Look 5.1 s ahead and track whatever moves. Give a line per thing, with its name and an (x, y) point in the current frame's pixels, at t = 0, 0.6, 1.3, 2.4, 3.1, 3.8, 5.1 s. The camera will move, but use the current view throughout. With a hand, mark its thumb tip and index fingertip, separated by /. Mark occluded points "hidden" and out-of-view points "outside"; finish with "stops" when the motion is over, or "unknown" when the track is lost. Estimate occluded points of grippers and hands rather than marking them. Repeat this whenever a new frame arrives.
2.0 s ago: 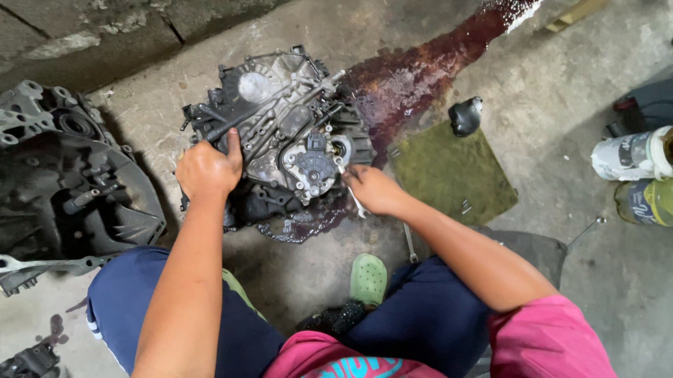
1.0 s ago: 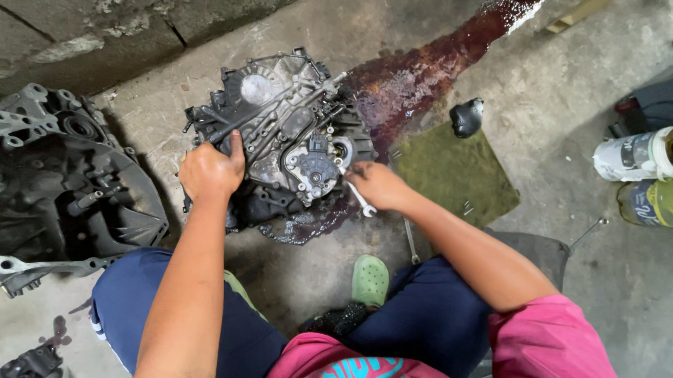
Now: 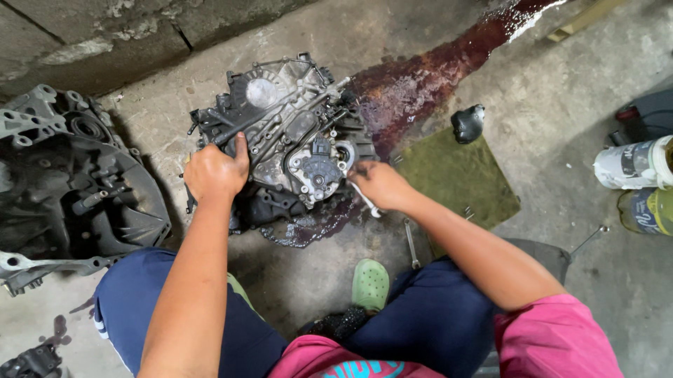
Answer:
silver combination wrench: (361, 193) (356, 137) (359, 196) (344, 193) (361, 144) (347, 193) (347, 194)
right hand: (351, 172)/(352, 176) (353, 142)/(354, 126) (345, 167)/(349, 169) (342, 174)/(339, 179) (356, 151)/(361, 141) (341, 170)/(341, 176) (342, 174)/(342, 176)

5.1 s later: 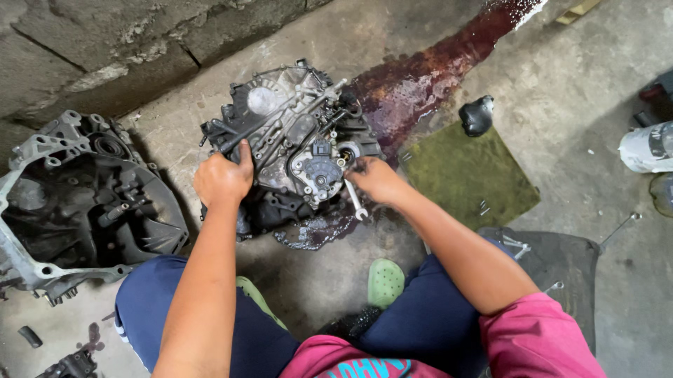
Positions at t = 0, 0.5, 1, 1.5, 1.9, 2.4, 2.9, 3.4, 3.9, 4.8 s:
silver combination wrench: (352, 193) (357, 150) (353, 195) (349, 158) (374, 145) (356, 190) (370, 132) (360, 159) (354, 167) (364, 160)
right hand: (346, 174)/(347, 177) (356, 157)/(356, 140) (348, 175)/(352, 176) (352, 165)/(349, 150) (370, 149)/(373, 146) (345, 168)/(351, 172) (362, 135)/(368, 130) (360, 161)/(364, 153) (349, 169)/(354, 167) (360, 159)/(368, 155)

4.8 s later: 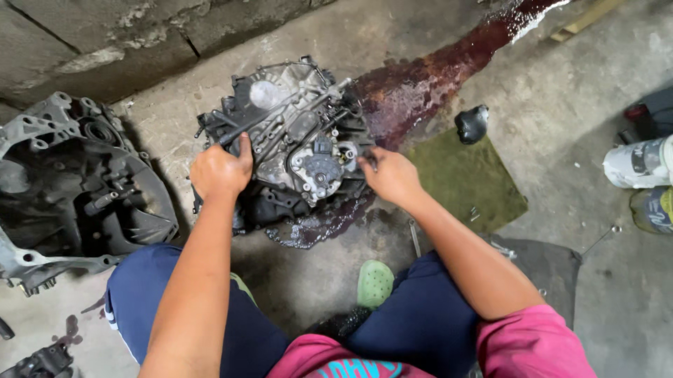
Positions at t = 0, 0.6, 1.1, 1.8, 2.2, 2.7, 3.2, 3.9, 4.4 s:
silver combination wrench: (364, 161) (354, 188) (367, 128) (352, 192) (359, 163) (367, 143) (357, 191) (364, 185) (355, 164)
right hand: (360, 159)/(368, 156) (343, 167)/(344, 177) (360, 137)/(359, 124) (347, 173)/(346, 178) (355, 161)/(360, 147) (365, 147)/(368, 139) (346, 171)/(346, 177) (354, 168)/(355, 168) (351, 167)/(354, 164)

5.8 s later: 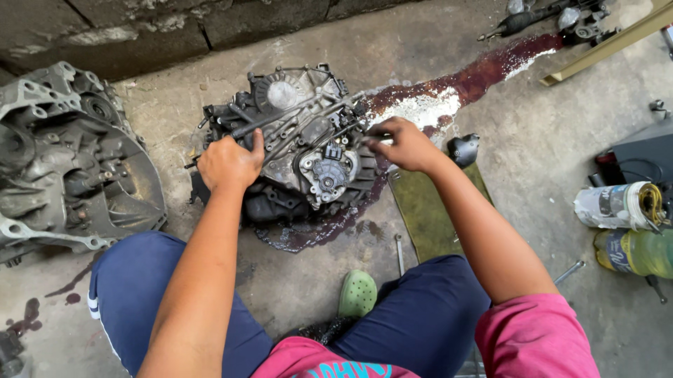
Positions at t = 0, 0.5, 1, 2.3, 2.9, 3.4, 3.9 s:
silver combination wrench: (383, 142) (353, 202) (360, 169) (363, 198) (374, 149) (359, 202) (361, 164)
right hand: (367, 145)/(368, 138) (353, 178)/(347, 184) (356, 171)/(361, 166) (353, 178)/(354, 178) (376, 162)/(377, 159) (355, 184)/(357, 187) (364, 171)/(364, 156)

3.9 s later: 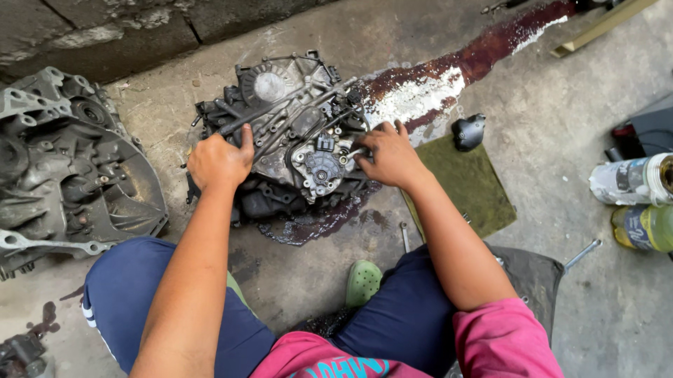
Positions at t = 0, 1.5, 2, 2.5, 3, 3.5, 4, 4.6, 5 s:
silver combination wrench: (356, 153) (363, 159) (354, 187) (361, 148) (367, 182) (360, 189) (375, 128) (354, 156) (355, 156)
right hand: (359, 160)/(359, 145) (360, 161)/(367, 154) (347, 165)/(352, 176) (353, 157)/(358, 143) (366, 166)/(364, 166) (348, 171)/(352, 166) (372, 134)/(377, 129) (347, 168)/(352, 148) (348, 167)/(356, 146)

